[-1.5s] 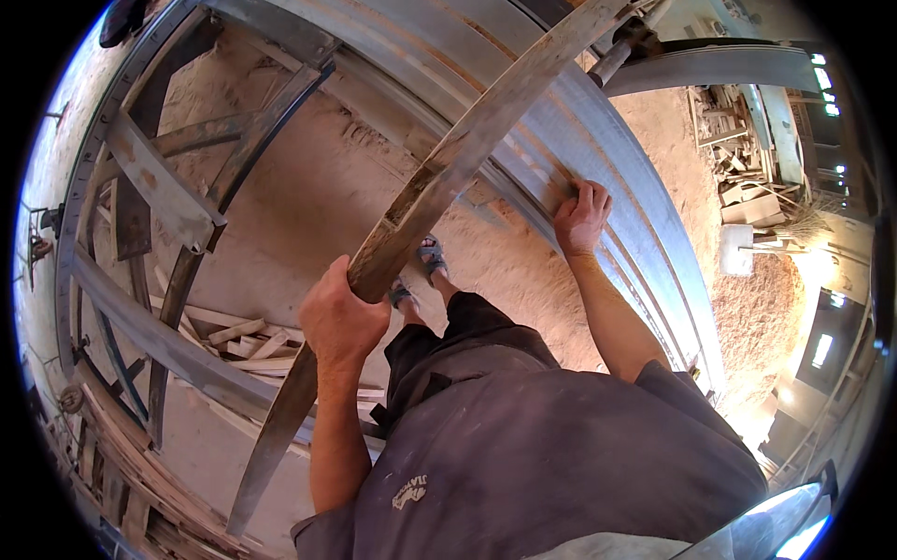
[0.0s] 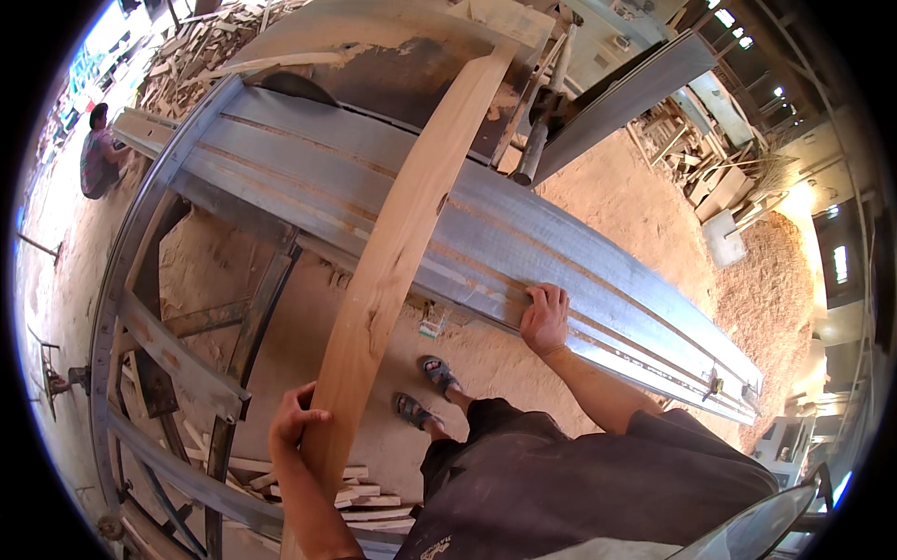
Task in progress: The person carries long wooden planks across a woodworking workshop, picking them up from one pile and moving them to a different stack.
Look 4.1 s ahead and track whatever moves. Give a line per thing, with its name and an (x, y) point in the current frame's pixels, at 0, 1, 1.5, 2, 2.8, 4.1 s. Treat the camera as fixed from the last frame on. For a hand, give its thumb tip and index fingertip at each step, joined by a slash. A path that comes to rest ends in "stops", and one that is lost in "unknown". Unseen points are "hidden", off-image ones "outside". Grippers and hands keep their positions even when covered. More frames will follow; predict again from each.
long narrow wooden plank: (391, 259) (359, 354) (356, 350) (366, 319) (362, 349) (334, 454)
left hand: (329, 422)/(332, 386) (319, 459)/(295, 454) (314, 459)/(293, 453) (314, 466)/(292, 456) (314, 466)/(292, 457) (335, 451)/(312, 449)
right hand: (536, 308)/(532, 292) (538, 303)/(531, 287) (522, 318)/(507, 305) (430, 366)/(428, 348) (433, 373)/(430, 342) (440, 331)/(430, 324)

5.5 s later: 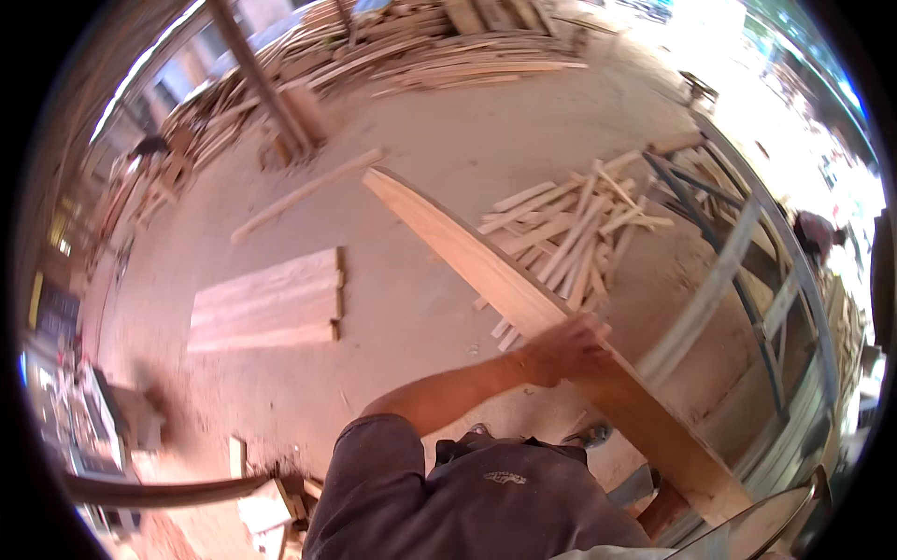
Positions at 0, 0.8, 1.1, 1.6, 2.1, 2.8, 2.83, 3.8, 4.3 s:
long narrow wooden plank: (596, 372) (404, 291) (363, 240) (376, 154) (326, 141) (310, 118) (311, 118) (351, 174) (351, 174)
left hand: (580, 380)/(621, 366) (365, 307)/(370, 283) (312, 259)/(312, 238) (292, 223)/(291, 207) (267, 179)/(266, 166) (277, 127)/(279, 118) (278, 128)/(280, 119) (255, 168)/(257, 166) (251, 168)/(253, 169)

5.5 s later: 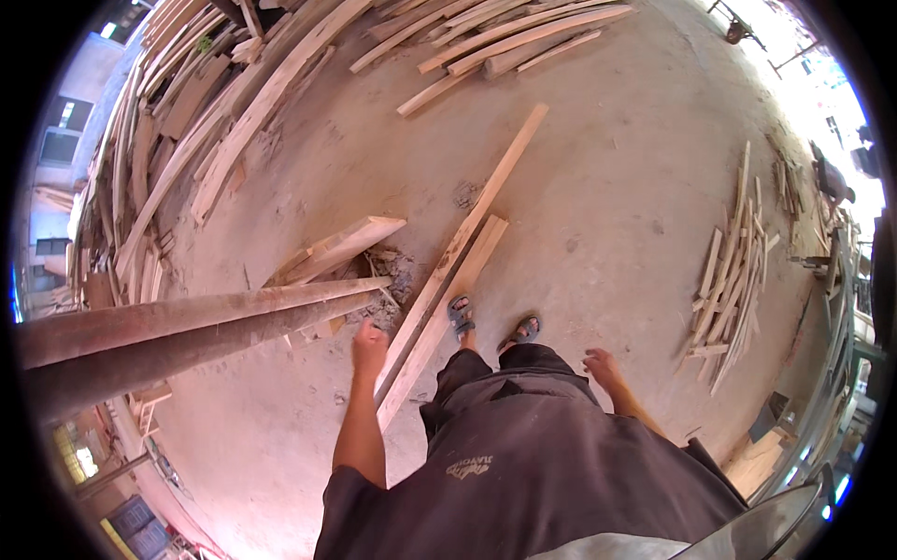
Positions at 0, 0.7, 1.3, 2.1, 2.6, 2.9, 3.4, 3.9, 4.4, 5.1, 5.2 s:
left hand: (383, 335)/(371, 319) (466, 292)/(455, 280) (525, 107)/(513, 99) (553, 211)/(536, 213) (575, 62)/(561, 59) outside (743, 1)/(757, 14) (746, 2)/(756, 16) outside (646, 22)/(637, 22) (641, 26)/(634, 28)
right hand: (587, 361)/(587, 353) (647, 283)/(645, 277) (683, 228)/(679, 225) (690, 184)/(685, 185) (702, 161)/(698, 162) (699, 137)/(696, 139) (718, 170)/(714, 170) (706, 182)/(701, 184) (732, 114)/(729, 117) (735, 80)/(733, 81) (736, 66)/(734, 68)

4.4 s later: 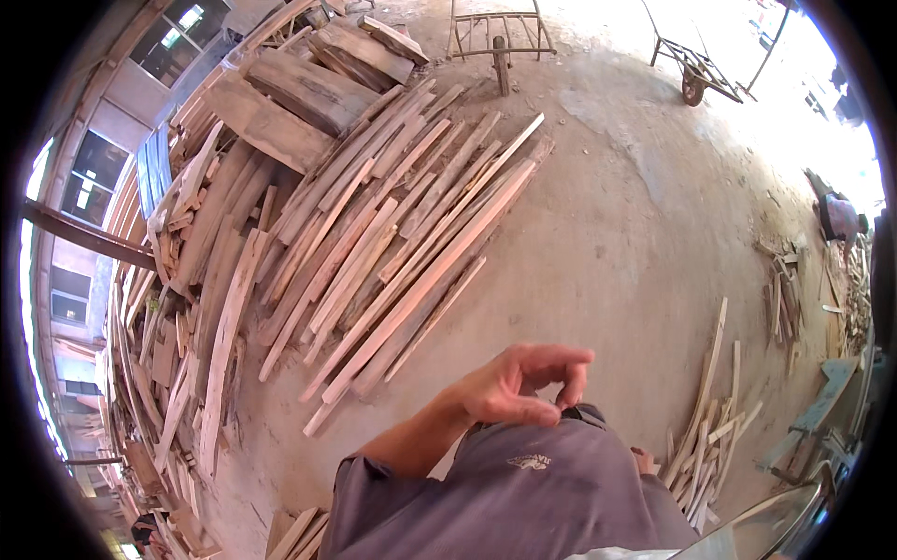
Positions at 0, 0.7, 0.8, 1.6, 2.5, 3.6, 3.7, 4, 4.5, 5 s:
left hand: (554, 423)/(600, 355) (501, 309)/(491, 306) (494, 321)/(487, 322) (563, 45)/(556, 45) (572, 49)/(565, 55) (549, 3)/(548, 7) outside/(541, 4) outside outside outside
right hand: (628, 453)/(629, 445) (690, 281)/(687, 279) (695, 244)/(693, 243) (693, 171)/(693, 177) (643, 29)/(643, 31) outside outside outside outside outside

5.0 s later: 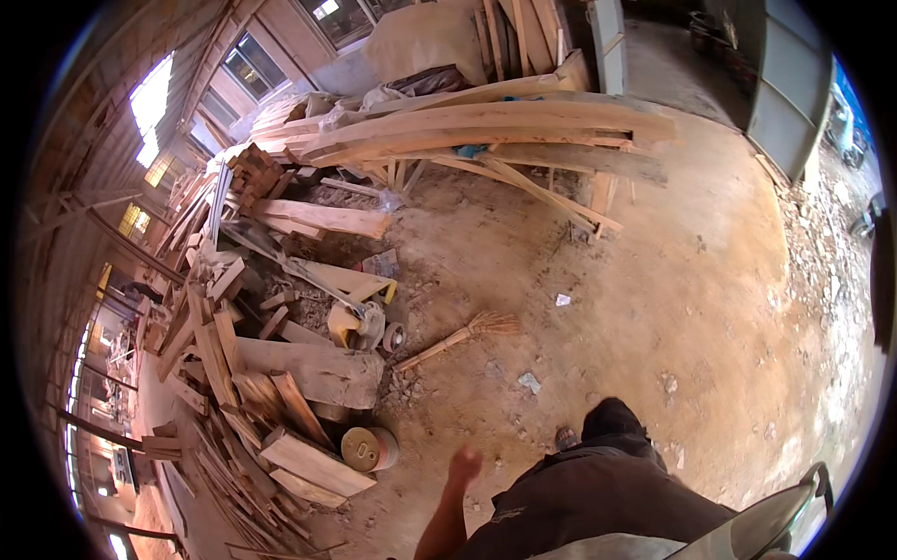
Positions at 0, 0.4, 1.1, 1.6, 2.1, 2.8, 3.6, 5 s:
wide knotty plank with notched end: (484, 123) (484, 123) (484, 123) (433, 136) (444, 136) (467, 136) (510, 132) (456, 135)
left hand: (479, 454)/(470, 449) (468, 338)/(457, 339) (426, 187)/(418, 198) (408, 135)/(398, 151) (406, 134)/(394, 149) (394, 162)/(384, 159) (435, 139)/(424, 131) (425, 137)/(426, 149)
right hand: (664, 463)/(663, 465) (646, 331)/(647, 336) (553, 119)/(558, 111) (545, 112)/(554, 105) (542, 112)/(549, 104) (543, 115)/(545, 105) (552, 138)/(550, 126) (535, 136)/(533, 114)

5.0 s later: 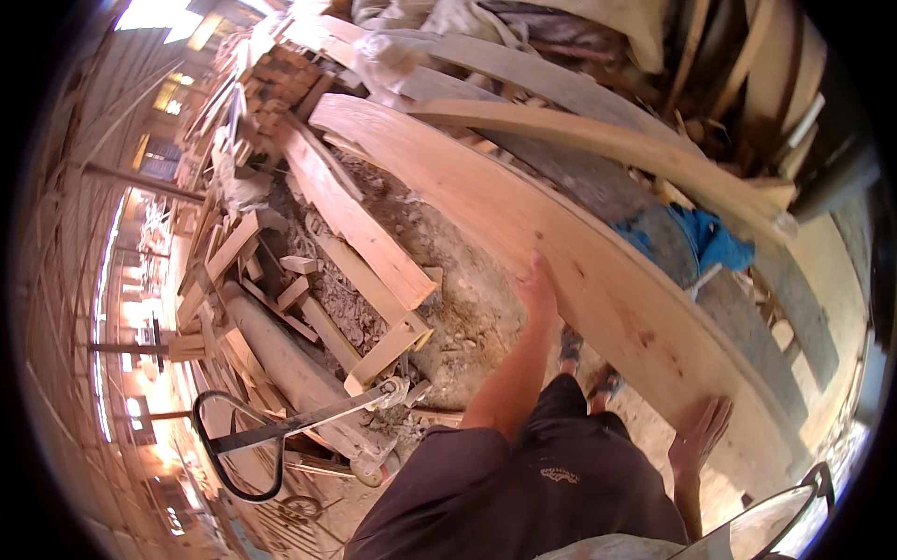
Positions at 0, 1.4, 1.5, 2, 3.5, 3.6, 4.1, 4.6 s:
wide knotty plank with notched end: (596, 287) (571, 258) (572, 259) (587, 270) (628, 338) (635, 343) (667, 325) (680, 271)
left hand: (537, 256)/(532, 261) (547, 264)/(542, 262) (547, 264)/(542, 263) (548, 264)/(540, 260) (535, 259)/(536, 254) (540, 264)/(541, 261) (550, 232)/(543, 214) (658, 317)/(620, 258)
right hand: (690, 426)/(720, 400) (678, 358)/(696, 334) (678, 359)/(696, 335) (679, 358)/(697, 333) (673, 435)/(693, 405) (672, 438)/(694, 407) (732, 399)/(738, 359) (783, 341)/(790, 314)

